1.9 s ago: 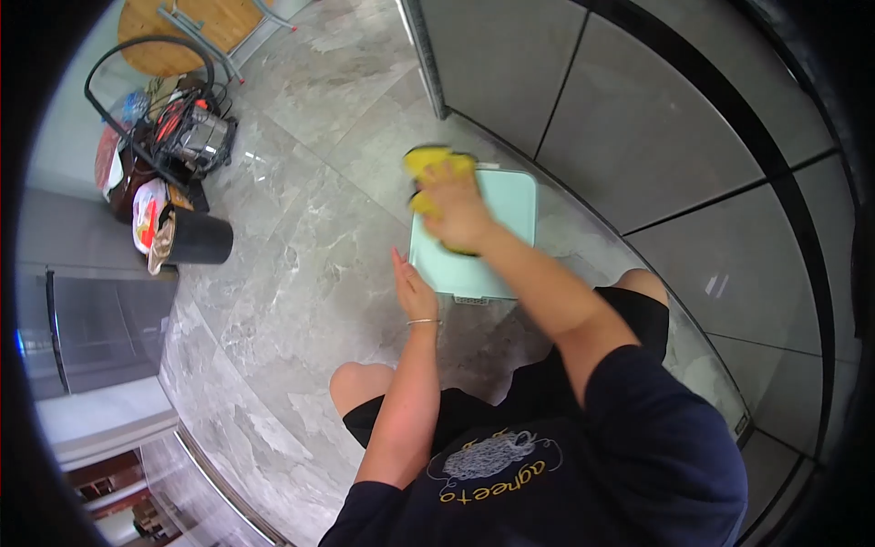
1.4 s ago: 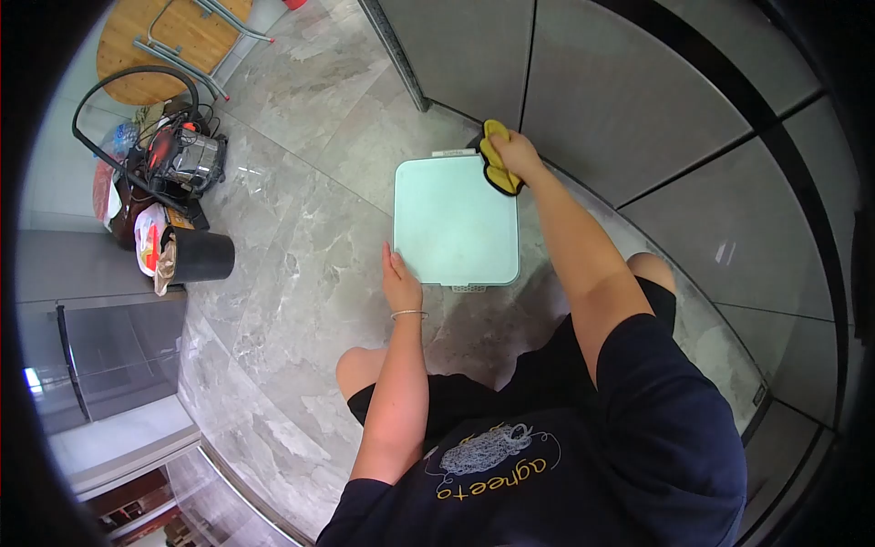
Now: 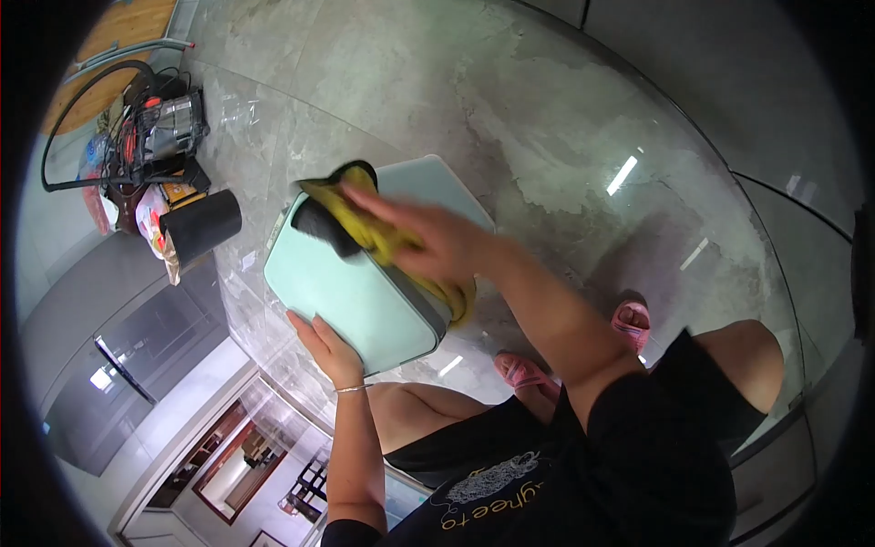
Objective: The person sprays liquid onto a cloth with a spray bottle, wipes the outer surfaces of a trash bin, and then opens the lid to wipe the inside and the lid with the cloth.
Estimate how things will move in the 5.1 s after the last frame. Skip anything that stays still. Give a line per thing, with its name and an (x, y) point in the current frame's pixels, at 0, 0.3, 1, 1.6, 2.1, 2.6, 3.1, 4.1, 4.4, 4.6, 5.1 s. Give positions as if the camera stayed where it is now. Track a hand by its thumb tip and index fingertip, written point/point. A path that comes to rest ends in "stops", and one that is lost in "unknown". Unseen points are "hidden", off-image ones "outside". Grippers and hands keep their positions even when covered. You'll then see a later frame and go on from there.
mint green pedal trash bin: hidden (375, 261) (364, 301) (362, 313) (359, 328) (364, 339) (365, 339) (362, 341) (364, 344) (363, 338) (356, 341)
yellow and dark gray cloth: (376, 232) (486, 225) (439, 308) (389, 313) (348, 313) (389, 337) (356, 299) (429, 309) (445, 300) (397, 332) (419, 337)
right hand: (396, 250)/(351, 193) (460, 228)/(463, 201) (414, 302)/(415, 267) (366, 290)/(355, 261) (357, 335)/(344, 312) (393, 353)/(382, 329) (335, 279)/(330, 270) (423, 354)/(411, 329) (422, 315)/(408, 292) (407, 348)/(389, 318) (418, 371)/(403, 354)

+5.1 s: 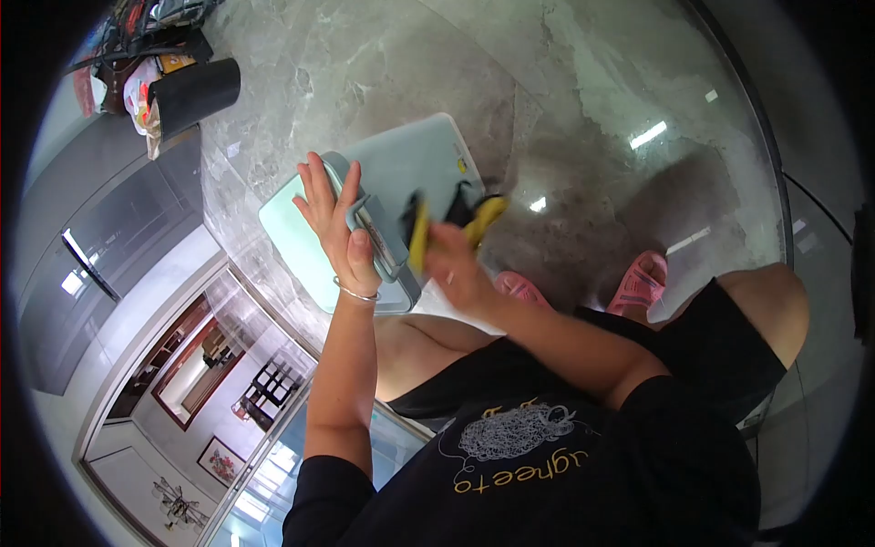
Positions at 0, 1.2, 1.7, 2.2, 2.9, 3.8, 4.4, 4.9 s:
mint green pedal trash bin: (383, 205) hidden (378, 197) (373, 201) (362, 226) (363, 220) (363, 217) (404, 175)
yellow and dark gray cloth: (444, 226) (486, 178) (469, 209) (453, 233) (463, 194) (353, 196) (397, 192) (457, 135)
right hand: (433, 267)/(420, 242) (458, 175)/(455, 160) (441, 221)/(434, 202) (427, 250)/(415, 227) (483, 218)/(447, 199) (342, 232)/(322, 207) (395, 226)/(381, 192) (437, 169)/(397, 136)

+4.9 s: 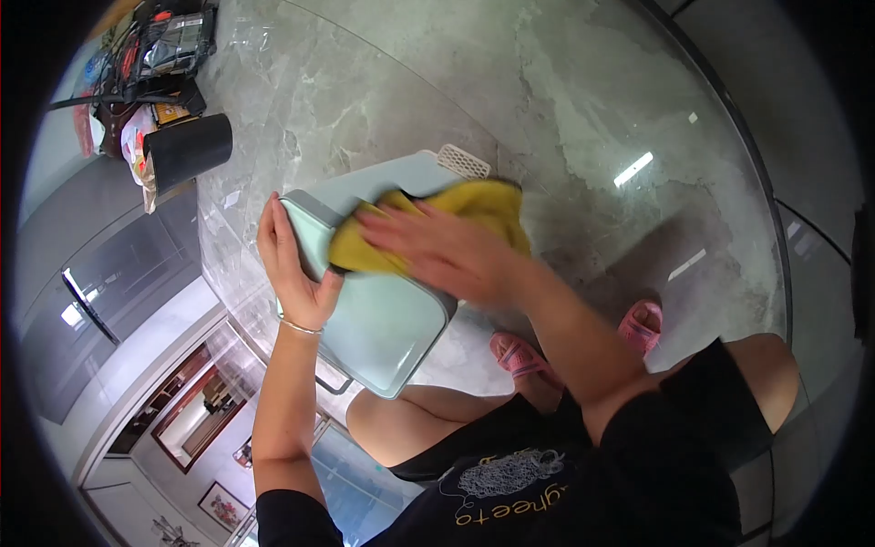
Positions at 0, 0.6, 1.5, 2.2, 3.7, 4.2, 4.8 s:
mint green pedal trash bin: (383, 267) (380, 289) (382, 293) (374, 274) (385, 291) (430, 254) (299, 354)
yellow and dark gray cloth: (431, 230) (431, 206) (506, 255) (483, 265) (577, 338) (542, 326) (429, 519)
left hand: (346, 257)/(279, 200) (356, 316)/(298, 238) (350, 315)/(294, 238) (270, 311)/(273, 289) (386, 272)/(338, 239) (366, 344)/(370, 336) (273, 435)/(274, 410)
right hand: (412, 268)/(371, 233) (406, 213)/(401, 187) (503, 232)/(505, 227) (445, 282)/(457, 256) (581, 328)/(565, 310) (566, 335)/(552, 314) (448, 536)/(404, 496)

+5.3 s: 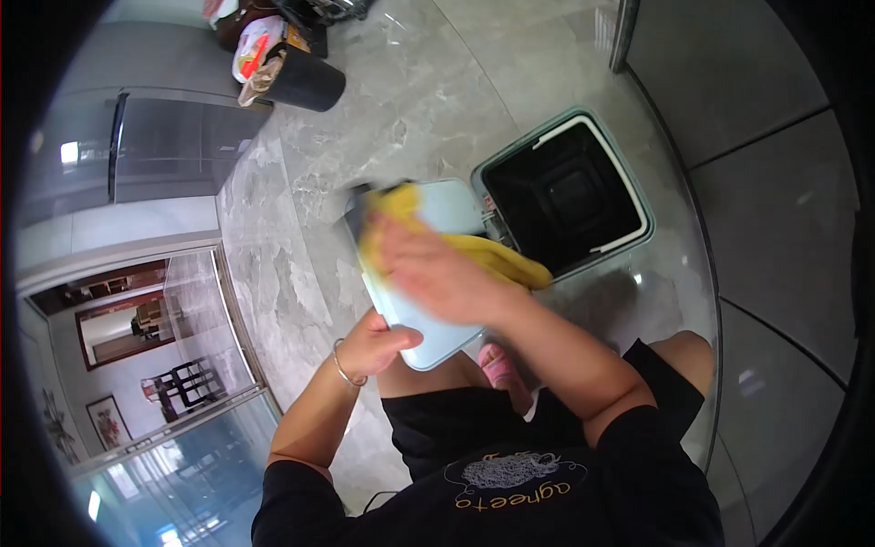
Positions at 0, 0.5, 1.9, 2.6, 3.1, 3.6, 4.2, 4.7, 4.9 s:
mint green pedal trash bin: (540, 205) (546, 243) (508, 275) (523, 291) (530, 291) (538, 287) (544, 287) (540, 289) (528, 296)
yellow and dark gray cloth: (431, 239) (442, 267) (431, 297) (446, 328) (407, 355) (616, 334) (499, 246) (504, 293) (543, 238)
left hand: (414, 341)/(426, 303) (422, 380)/(434, 346) (375, 353)/(391, 319) (368, 383)/(388, 350) (362, 324)/(392, 321) (411, 348)/(417, 321) (398, 350)/(408, 338) (403, 375)/(415, 358) (404, 378)/(418, 361)
right hand: (399, 280)/(375, 257) (393, 249)/(383, 217) (402, 300)/(408, 270) (403, 321)/(417, 289) (368, 362)/(377, 327) (592, 356)/(600, 339) (495, 279)/(494, 255) (517, 285)/(511, 274) (526, 254)/(524, 242)

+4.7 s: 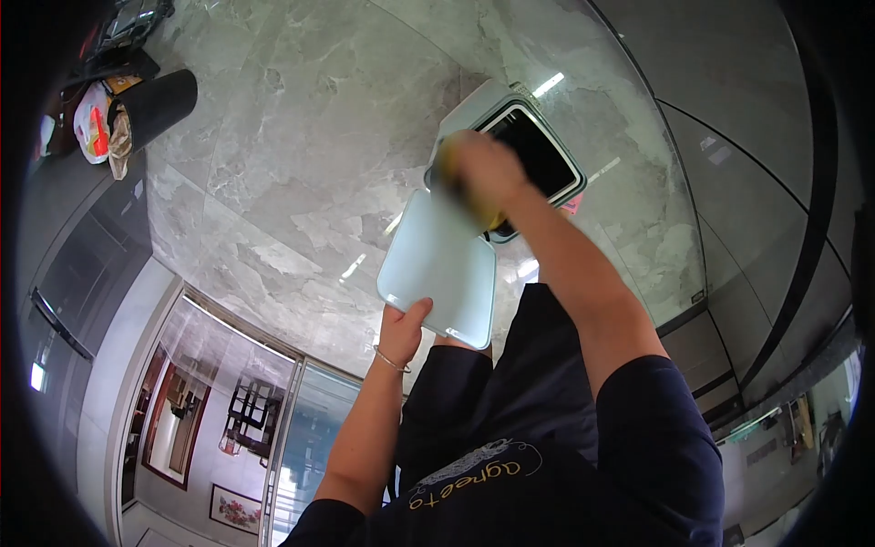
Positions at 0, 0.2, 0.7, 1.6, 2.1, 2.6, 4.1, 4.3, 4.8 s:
mint green pedal trash bin: (495, 171) (487, 181) (491, 182) (515, 162) (510, 159) (558, 164) (594, 169) (593, 169) (600, 175)
yellow and dark gray cloth: (462, 181) (476, 125) (474, 136) (613, 142) (593, 170) (610, 199) (588, 251) (653, 160) (538, 217)
left hand: (427, 299)/(427, 279) (430, 300)/(430, 280) (431, 299)/(428, 274) (442, 252)/(440, 235) (427, 250)/(436, 238) (483, 215)/(486, 208) (506, 211)/(506, 200) (510, 210)/(511, 201) (515, 208)/(518, 203)
right hand: (469, 168)/(459, 161) (467, 145)/(461, 136) (461, 146)/(461, 142) (599, 111)/(604, 102) (567, 113)/(577, 113) (624, 196)/(629, 186) (609, 244)/(606, 230) (658, 154)/(668, 138) (531, 232)/(530, 211)

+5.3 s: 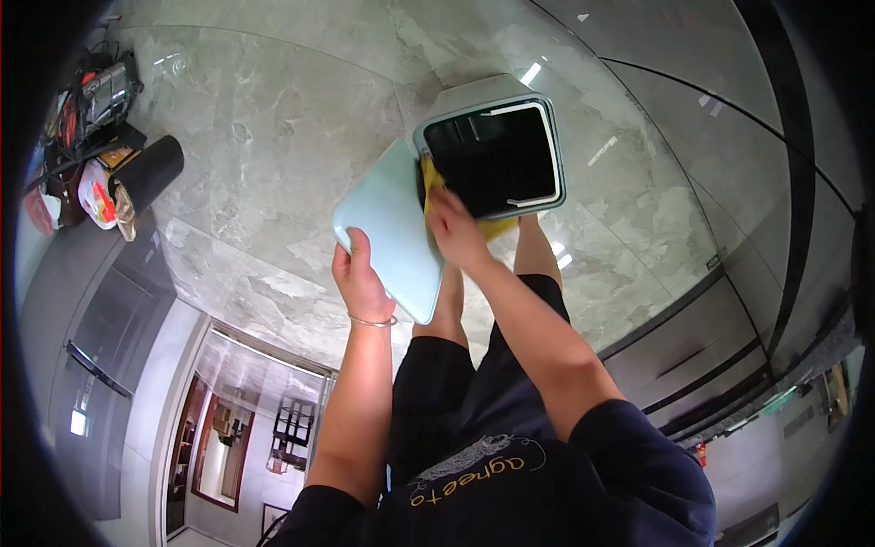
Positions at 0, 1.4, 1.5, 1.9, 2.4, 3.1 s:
mint green pedal trash bin: (472, 164) (487, 180) (486, 178) (482, 162) (502, 154) (473, 156)
yellow and dark gray cloth: (440, 198) (425, 306) (389, 273) (445, 273) (606, 263) (474, 129)
left hand: (352, 229)/(363, 211) (351, 221)/(385, 192) (338, 229)/(367, 202) (323, 232)/(351, 200) (527, 215)/(482, 163) (482, 232)/(459, 212)
right hand: (429, 219)/(425, 194) (428, 335)/(417, 325) (407, 304)/(397, 296) (440, 308)/(435, 300) (616, 268)/(621, 250) (485, 169)/(492, 134)

